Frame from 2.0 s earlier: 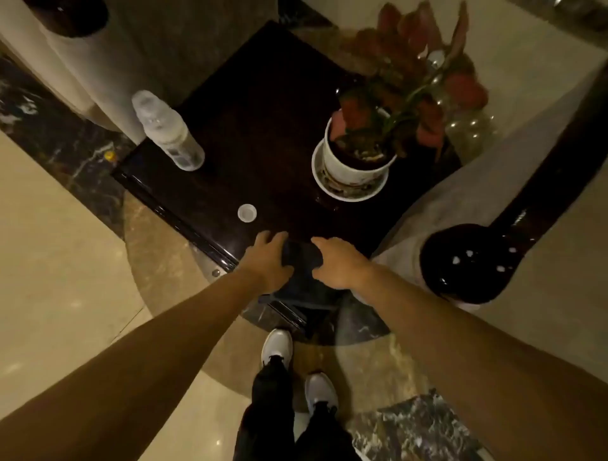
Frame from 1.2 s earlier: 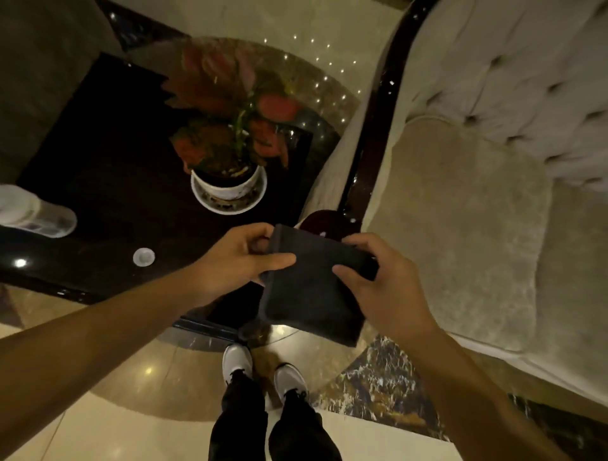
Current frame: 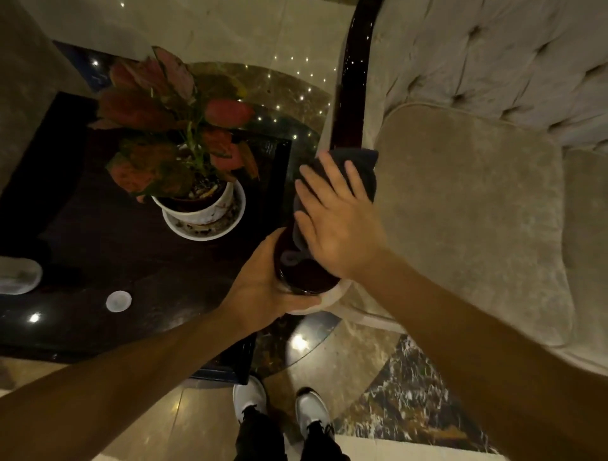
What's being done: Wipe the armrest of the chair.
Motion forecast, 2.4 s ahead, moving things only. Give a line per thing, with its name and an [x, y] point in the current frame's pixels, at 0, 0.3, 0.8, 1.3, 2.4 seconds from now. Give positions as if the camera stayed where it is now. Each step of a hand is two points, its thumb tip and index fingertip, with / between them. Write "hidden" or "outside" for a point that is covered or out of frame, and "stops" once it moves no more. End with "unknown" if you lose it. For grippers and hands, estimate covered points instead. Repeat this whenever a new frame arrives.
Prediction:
dark gray rag: [334, 195] [322, 221] [346, 93] outside outside
left hand: [322, 296]/[305, 228] [319, 296]/[304, 220] [366, 151]/[357, 117] outside outside
right hand: [303, 206]/[307, 176] [306, 247]/[294, 203] [335, 109]/[323, 105] outside outside

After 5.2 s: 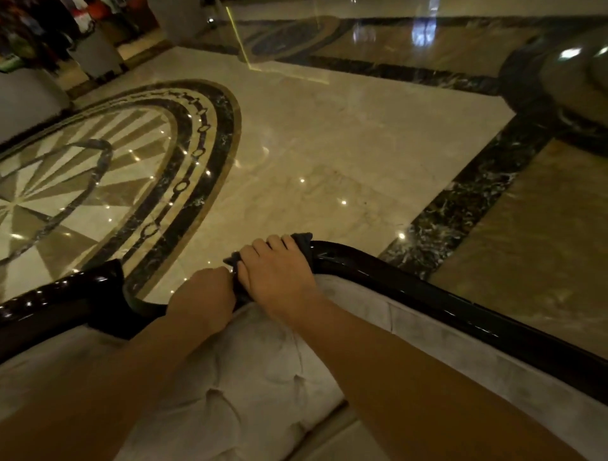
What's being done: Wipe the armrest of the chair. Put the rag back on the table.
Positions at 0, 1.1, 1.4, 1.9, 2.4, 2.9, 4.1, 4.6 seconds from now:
dark gray rag: [270, 259] outside outside outside outside outside hidden hidden
left hand: [232, 286]/[228, 288] outside outside outside outside outside unknown
right hand: [242, 258]/[251, 256] outside outside outside outside outside unknown

